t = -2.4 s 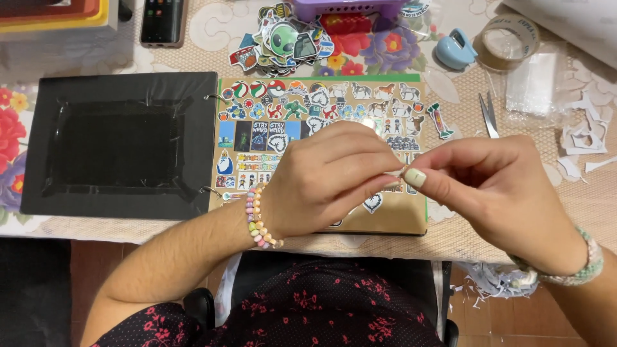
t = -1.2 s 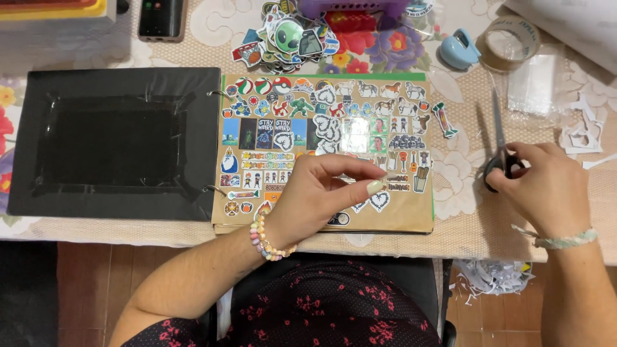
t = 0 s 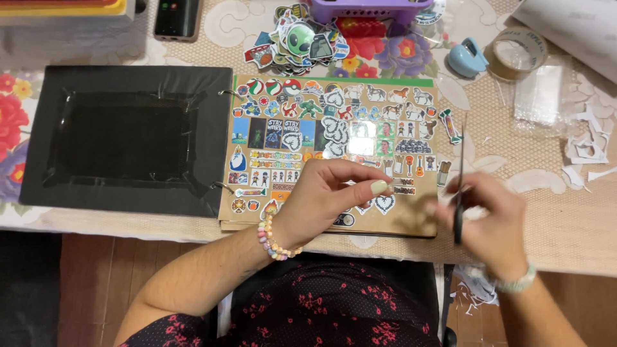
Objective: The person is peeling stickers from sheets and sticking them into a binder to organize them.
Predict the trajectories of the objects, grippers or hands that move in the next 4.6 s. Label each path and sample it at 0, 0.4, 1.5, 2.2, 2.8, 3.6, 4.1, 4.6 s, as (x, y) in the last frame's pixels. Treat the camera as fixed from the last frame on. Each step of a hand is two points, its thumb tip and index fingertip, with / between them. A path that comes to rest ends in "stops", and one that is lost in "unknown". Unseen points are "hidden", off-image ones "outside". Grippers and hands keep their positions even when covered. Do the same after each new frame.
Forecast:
black-handled scissors: (460, 188) (412, 224) (408, 226) (511, 169) (500, 146) stops
small churros sticker: (443, 173) (443, 173) (443, 173) (443, 173) (432, 173) (346, 243) (347, 243) (339, 238)
left hand: (381, 188)/(389, 179) (385, 184)/(393, 177) (370, 178)/(386, 152) (342, 183)/(346, 160) (350, 199)/(356, 182) (365, 238)/(368, 228) (357, 251)/(370, 240) (360, 235)/(340, 206)
right hand: (429, 204)/(447, 192) (381, 245)/(402, 231) (382, 260)/(402, 253) (496, 195)/(514, 164) (445, 177)/(451, 161) (397, 256)/(392, 252) (390, 259)/(387, 251) (376, 251)/(380, 246)

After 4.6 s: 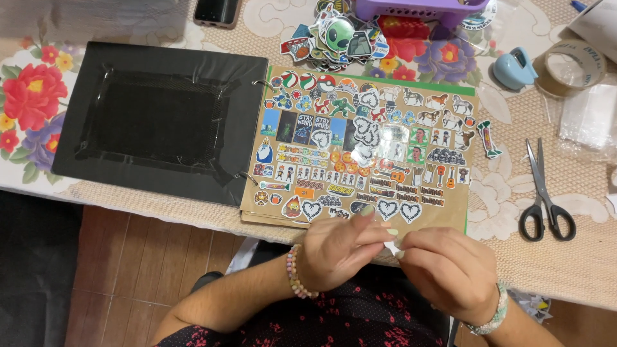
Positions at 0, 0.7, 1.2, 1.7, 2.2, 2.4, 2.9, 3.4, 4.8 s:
small churros sticker: (393, 249) (429, 213) (469, 211) (454, 199) (453, 198) (451, 199) (451, 195) (464, 195) (464, 195)
left hand: (386, 242)/(372, 211) (370, 233)/(381, 220) (402, 229)/(430, 213) (400, 215)/(432, 188) (404, 215)/(432, 187) (404, 216)/(432, 188) (409, 222)/(436, 186) (398, 238)/(418, 194) (365, 94)/(371, 87)
right hand: (402, 261)/(406, 256) (439, 211)/(443, 200) (481, 204)/(485, 182) (462, 191)/(471, 173) (460, 190)/(469, 172) (454, 195)/(472, 173) (466, 218)/(447, 207) (450, 214)/(431, 203) (471, 134)/(481, 117)

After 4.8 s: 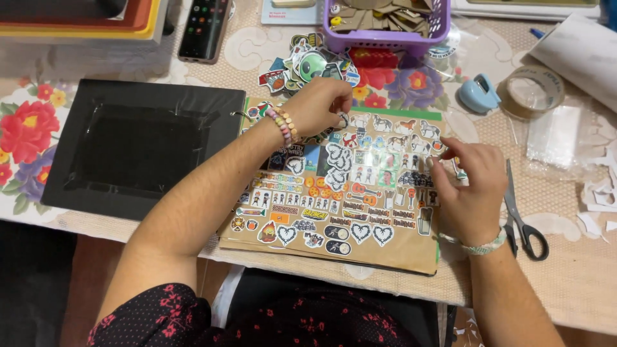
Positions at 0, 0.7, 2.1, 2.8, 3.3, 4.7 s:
black-handled scissors: (516, 214) (516, 214) (516, 214) (516, 214) (516, 214) (519, 188)
bunch of black-and-white heart stickers: (337, 159) (337, 161) (337, 169) (336, 172) (329, 148) (476, 211)
left hand: (338, 120)/(341, 114) (327, 168)/(341, 128) (324, 182)/(334, 158) (325, 178)/(338, 163) (328, 158)/(332, 148) (236, 189)/(230, 185)
right hand: (434, 158)/(441, 142) (341, 188)/(341, 123) (347, 188)/(348, 123) (346, 194)/(342, 132) (336, 166)/(342, 114) (477, 212)/(518, 169)

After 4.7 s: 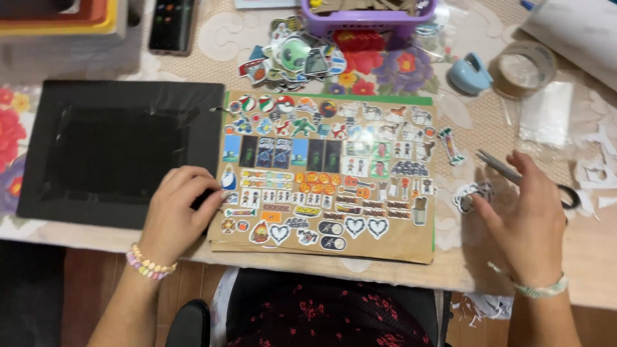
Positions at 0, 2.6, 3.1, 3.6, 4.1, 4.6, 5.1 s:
black-handled scissors: (516, 176) (532, 189) stops
sticker binder with black cover: (231, 169) (412, 131) (394, 129) (251, 197) (301, 182) (298, 176) (303, 186)
right hand: (473, 201)/(514, 156) (396, 229)/(452, 217) (444, 229)/(442, 181) (432, 185)/(436, 160) (396, 143)/(445, 113) (407, 147)/(441, 121) (448, 187)/(520, 170)

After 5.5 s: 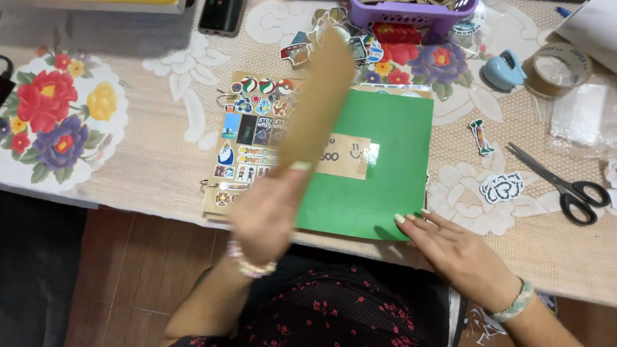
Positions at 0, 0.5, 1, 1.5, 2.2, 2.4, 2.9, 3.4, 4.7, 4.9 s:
sticker binder with black cover: (323, 159) (324, 162) (324, 162) (329, 162) (326, 159) (331, 157) (302, 157) (290, 157) (323, 154) (306, 152)
left hand: (290, 181)/(296, 170) (195, 136)/(150, 130) (267, 179)/(275, 157) (288, 158)/(283, 169) (328, 181)/(341, 172) (390, 199)/(387, 190) (20, 132)/(51, 173) outside (211, 128)/(199, 168) (44, 142)/(27, 162)
right hand: (420, 245)/(403, 221) (419, 242)/(426, 206) (427, 230)/(429, 206) (450, 209)/(509, 178) (428, 211)/(453, 183) (431, 192)/(462, 177) (418, 250)/(421, 217) (434, 252)/(427, 215) (459, 186)/(528, 155) (430, 201)/(440, 186)

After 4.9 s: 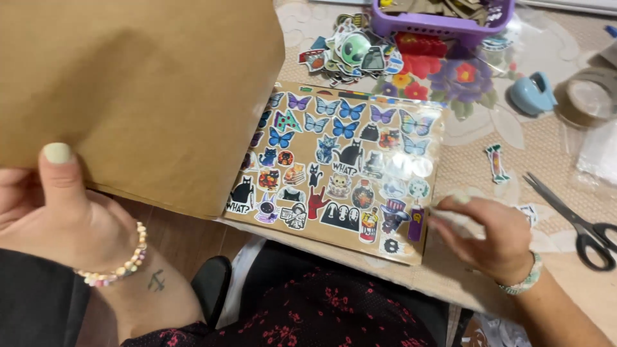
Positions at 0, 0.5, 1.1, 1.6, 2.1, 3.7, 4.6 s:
sticker binder with black cover: (304, 164) (296, 161) (328, 160) (300, 160) (323, 169) (303, 162) (287, 164)
left hand: (56, 143)/(41, 159) (65, 152)/(31, 149) (377, 208)/(369, 206) (29, 135)/outside (300, 176)/(294, 158) unknown
right hand: (429, 223)/(440, 210) (422, 278)/(391, 264) (416, 226)/(409, 206) (421, 272)/(412, 243) (426, 270)/(408, 250) (349, 246)/(348, 210) (358, 235)/(332, 196)

